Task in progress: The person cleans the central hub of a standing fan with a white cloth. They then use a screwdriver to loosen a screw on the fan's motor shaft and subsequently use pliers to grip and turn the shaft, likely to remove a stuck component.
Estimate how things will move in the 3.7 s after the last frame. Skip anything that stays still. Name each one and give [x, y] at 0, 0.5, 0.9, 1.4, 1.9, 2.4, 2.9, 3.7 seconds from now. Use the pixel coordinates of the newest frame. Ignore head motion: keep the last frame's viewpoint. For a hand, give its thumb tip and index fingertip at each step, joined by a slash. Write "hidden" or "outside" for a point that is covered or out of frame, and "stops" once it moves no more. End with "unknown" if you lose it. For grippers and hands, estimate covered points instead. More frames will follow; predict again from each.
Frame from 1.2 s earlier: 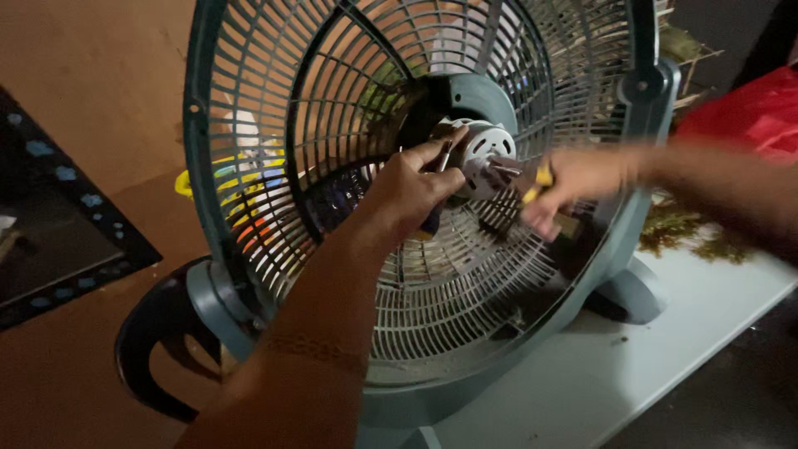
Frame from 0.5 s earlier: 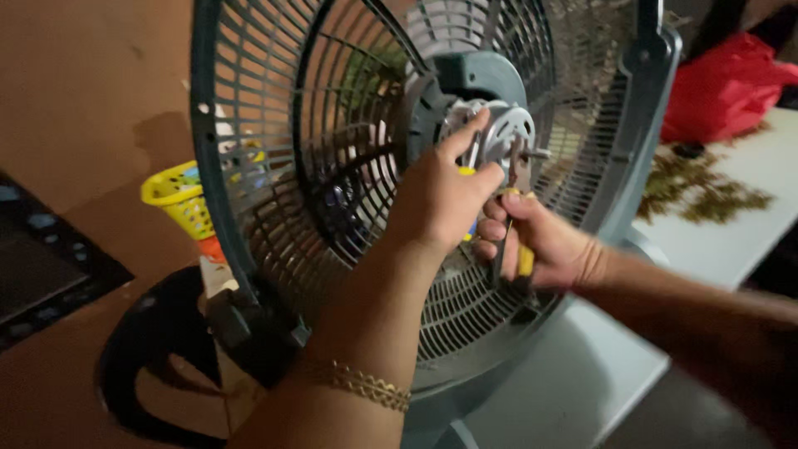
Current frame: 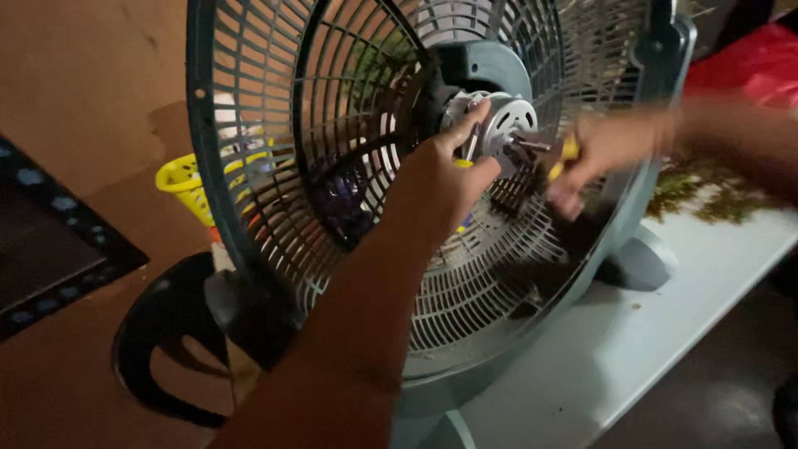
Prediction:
yellow-and-black pliers: [557, 156] [500, 188] [519, 255] [588, 193] [575, 118] [567, 147] [573, 114] [590, 166]
blue-and-yellow screwdriver: [465, 175] [457, 165] [462, 172] [494, 186] [510, 200] [517, 204] [512, 186] [501, 186]
white cloth: hidden hidden hidden hidden hidden [495, 258] [516, 243] [500, 241]
left hand: [492, 169]/[478, 104] [483, 157]/[484, 105] [489, 164]/[484, 104] [522, 178]/[503, 138] [536, 181]/[517, 141] [533, 162]/[542, 159] [508, 142]/[519, 153] [505, 142]/[517, 164]
right hand: [551, 190]/[558, 193] [507, 164]/[491, 189] [516, 259]/[474, 276] [572, 187]/[541, 201] [537, 132]/[553, 155] [535, 129]/[526, 152] [541, 135]/[550, 161] [571, 149]/[551, 185]

